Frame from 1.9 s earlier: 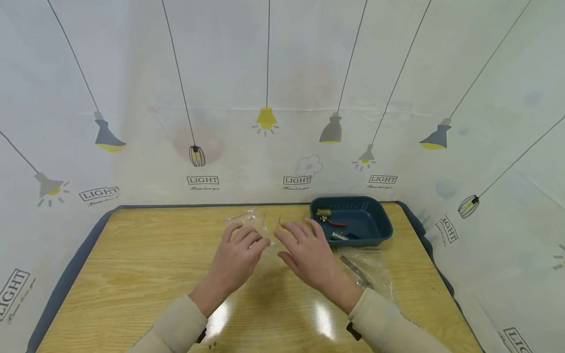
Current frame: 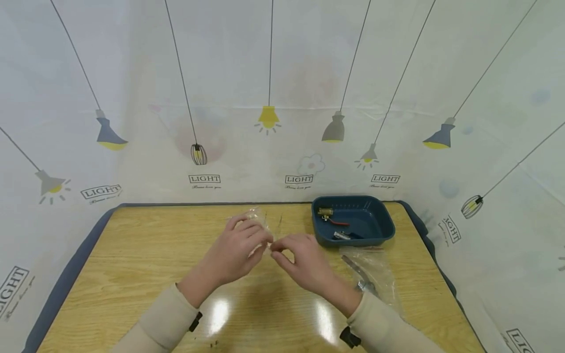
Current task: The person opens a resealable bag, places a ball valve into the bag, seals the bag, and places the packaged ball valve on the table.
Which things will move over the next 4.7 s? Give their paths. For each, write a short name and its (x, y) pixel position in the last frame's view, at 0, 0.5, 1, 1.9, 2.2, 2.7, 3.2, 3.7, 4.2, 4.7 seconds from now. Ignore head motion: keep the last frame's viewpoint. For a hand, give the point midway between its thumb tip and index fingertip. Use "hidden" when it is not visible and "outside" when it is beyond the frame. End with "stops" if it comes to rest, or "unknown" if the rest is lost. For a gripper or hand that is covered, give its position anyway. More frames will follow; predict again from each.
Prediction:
clear resealable bag with red strip: (264, 261) (264, 265) (264, 274) (263, 274) (260, 269) (257, 265) (255, 253) (255, 250) stops

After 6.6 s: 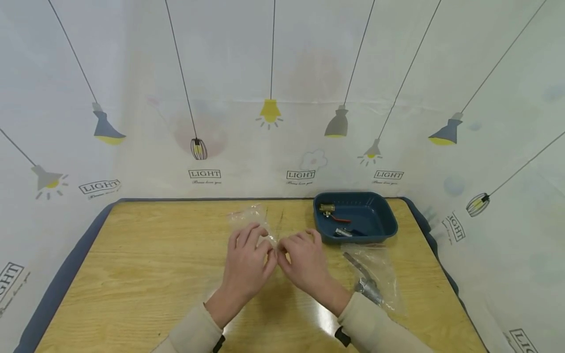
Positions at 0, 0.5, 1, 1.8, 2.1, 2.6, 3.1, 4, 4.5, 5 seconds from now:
left hand: (271, 248) (270, 240) (274, 240) (271, 238) (270, 246) (274, 249) (270, 243) (266, 243) (261, 241) (259, 239)
right hand: (280, 247) (280, 248) (281, 248) (279, 247) (279, 247) (279, 247) (280, 249) (281, 248) (287, 250) (290, 255)

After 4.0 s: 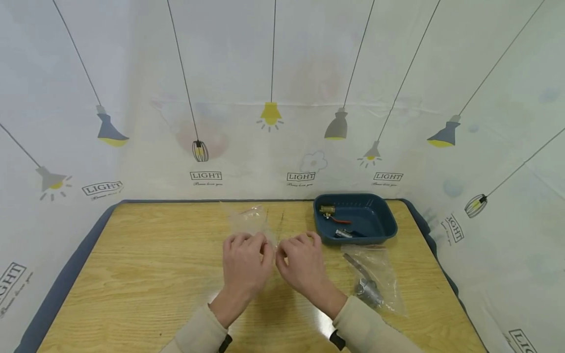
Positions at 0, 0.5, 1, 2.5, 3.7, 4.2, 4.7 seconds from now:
clear resealable bag with red strip: (252, 250) (250, 252) (253, 252) (252, 254) (251, 262) stops
left hand: (267, 244) (262, 242) (260, 240) (269, 246) (253, 255) (254, 255) (262, 250)
right hand: (281, 249) (287, 251) (290, 255) (283, 246) (294, 252) (299, 259) (294, 257)

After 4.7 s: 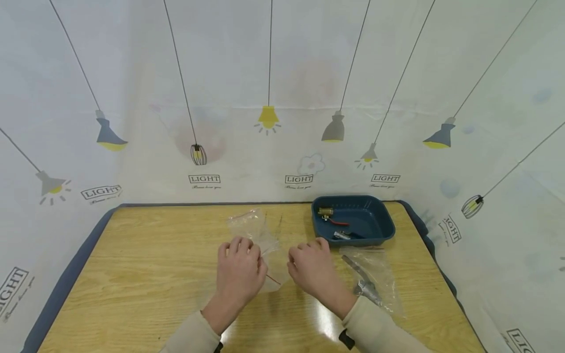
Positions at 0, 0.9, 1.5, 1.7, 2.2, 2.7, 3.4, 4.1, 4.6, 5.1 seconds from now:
silver ball valve with dark handle: (343, 235) (343, 235) (343, 235) (343, 235) (343, 235) (343, 235) (339, 232) (339, 231) (336, 228) (333, 226)
right hand: (292, 259) (289, 258) (319, 235) (335, 228) (345, 229) (346, 228) (342, 227) (336, 226) (335, 226) (332, 222)

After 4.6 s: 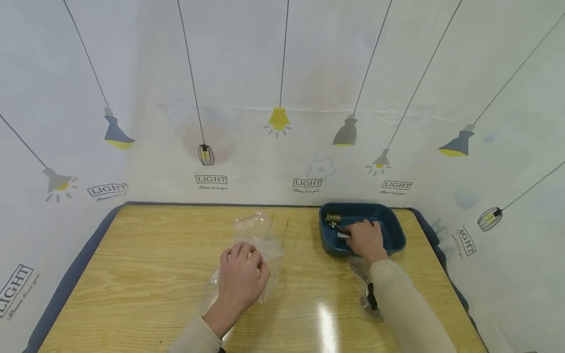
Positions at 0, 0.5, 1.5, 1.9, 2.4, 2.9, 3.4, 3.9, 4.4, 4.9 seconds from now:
silver ball valve with dark handle: (345, 235) (343, 233) (292, 255) (284, 261) (283, 261) (281, 260) (279, 260) (272, 265) (267, 267) (264, 267)
left hand: (262, 261) (262, 261) (268, 257) (271, 255) (274, 256) (273, 256) (274, 259) (275, 259) (275, 258) (271, 256)
right hand: (343, 232) (340, 228) (293, 245) (289, 252) (287, 254) (284, 253) (281, 253) (275, 257) (279, 260) (273, 257)

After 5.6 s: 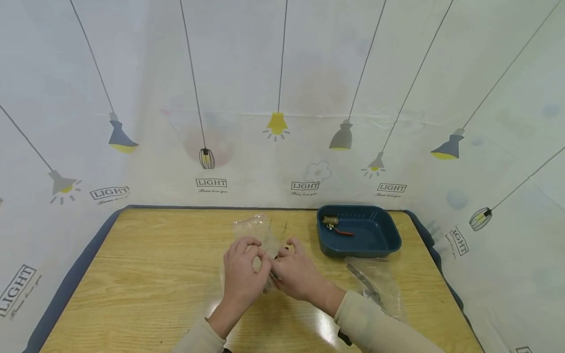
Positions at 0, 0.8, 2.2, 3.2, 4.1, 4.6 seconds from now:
clear resealable bag with red strip: (251, 273) (260, 272) (268, 274) (271, 267) stops
left hand: (268, 255) (267, 252) (259, 244) (253, 245) (256, 252) (263, 252)
right hand: (270, 263) (275, 268) (282, 253) (293, 247) (299, 243) (269, 252)

